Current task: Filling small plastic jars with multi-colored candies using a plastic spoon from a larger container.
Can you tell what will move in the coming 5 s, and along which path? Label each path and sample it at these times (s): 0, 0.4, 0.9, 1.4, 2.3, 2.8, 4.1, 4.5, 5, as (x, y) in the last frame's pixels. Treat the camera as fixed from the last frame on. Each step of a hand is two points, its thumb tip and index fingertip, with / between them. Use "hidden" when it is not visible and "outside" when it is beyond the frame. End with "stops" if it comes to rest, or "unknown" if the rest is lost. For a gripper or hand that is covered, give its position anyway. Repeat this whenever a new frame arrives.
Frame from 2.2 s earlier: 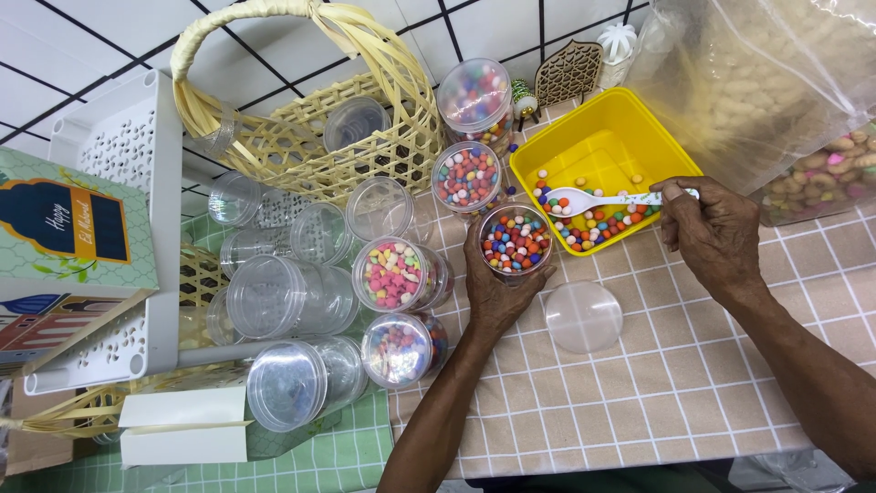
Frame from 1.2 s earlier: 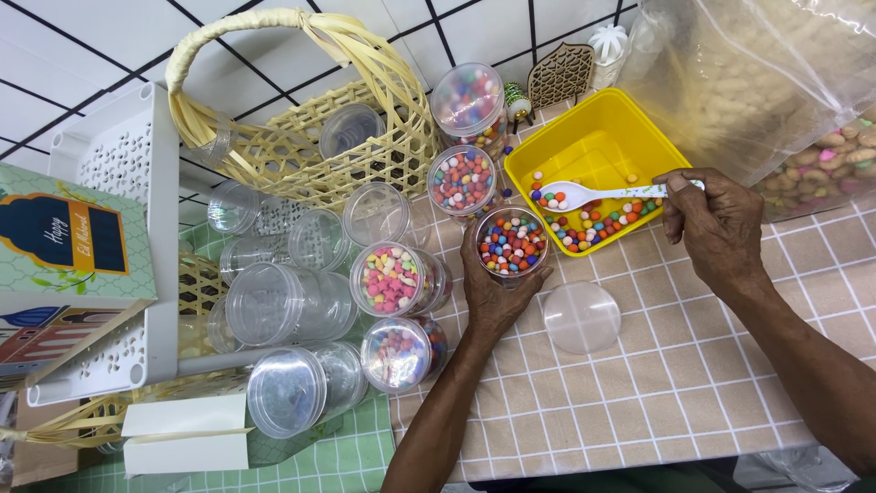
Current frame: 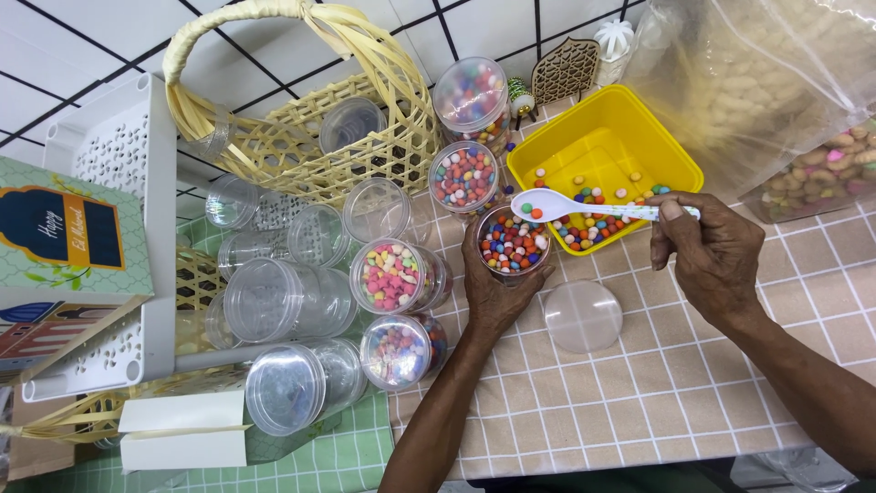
white plastic spoon: (591, 208) (563, 229) (647, 171) (610, 173) (646, 168) (634, 198) stops
right hand: (670, 202)/(655, 203) (629, 268)/(615, 261) (686, 184)/(681, 183) (639, 201)/(636, 186) (685, 171)/(682, 166) (682, 178)/(677, 185) (694, 171)/(679, 186) stops

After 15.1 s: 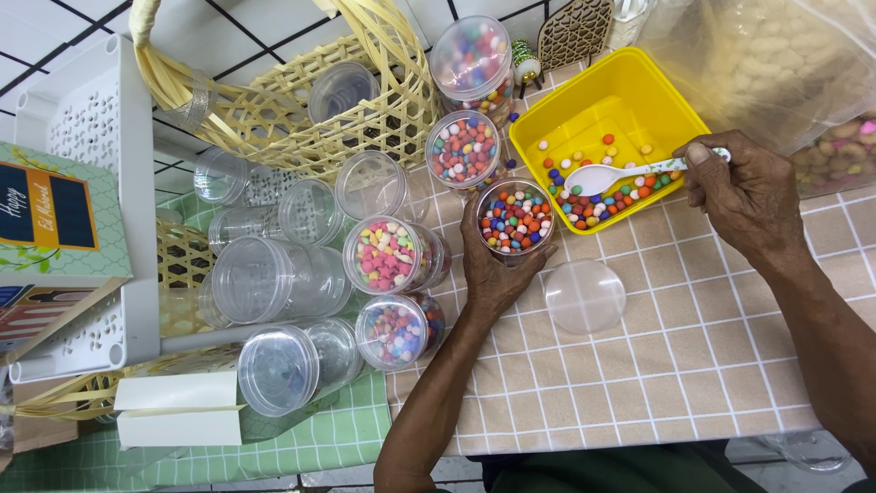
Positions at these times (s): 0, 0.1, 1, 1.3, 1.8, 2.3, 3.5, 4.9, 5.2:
white plastic spoon: (635, 171) (636, 171) (636, 171) (635, 170) (633, 184) (648, 162) (590, 188) (641, 181) (642, 176)
right hand: (697, 145)/(684, 161) (696, 145)/(683, 158) (694, 144)/(682, 161) (693, 147)/(682, 157) (692, 150)/(677, 166) (716, 131)/(696, 155) (656, 227)/(654, 219) (701, 148)/(687, 170) (713, 139)/(693, 159)

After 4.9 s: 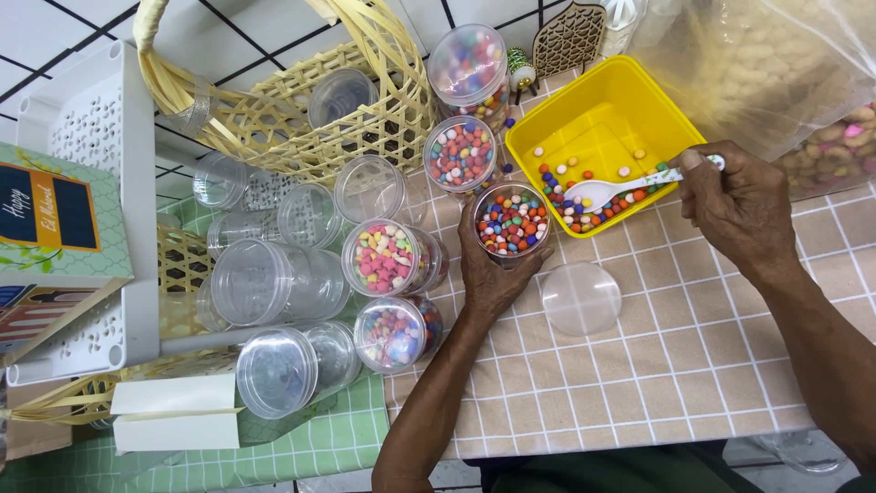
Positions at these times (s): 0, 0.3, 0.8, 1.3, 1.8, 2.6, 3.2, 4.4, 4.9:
white plastic spoon: (634, 185) (635, 180) (648, 159) (622, 179) (627, 171) (618, 170) (620, 165) (602, 167) (629, 192)
right hand: (691, 152)/(678, 174) (703, 143)/(684, 163) (712, 136)/(696, 149) (671, 160)/(660, 174) (674, 160)/(665, 163) (674, 154)/(663, 166) (694, 150)/(680, 158) (635, 189)/(630, 177) (646, 157)/(653, 163)

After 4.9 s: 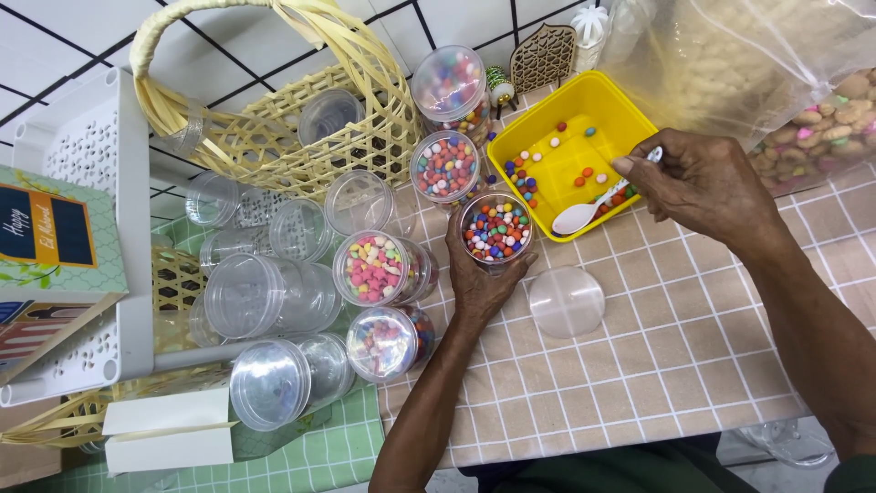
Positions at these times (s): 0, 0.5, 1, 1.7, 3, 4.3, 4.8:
white plastic spoon: (604, 197) (564, 155) (565, 152) (569, 146) (565, 148) (561, 149) (574, 147)
right hand: (616, 164)/(624, 169) (584, 124)/(592, 127) (592, 119)/(591, 126) (601, 108)/(601, 119) (593, 119)/(594, 123) (585, 130)/(587, 128) (601, 119)/(605, 122)

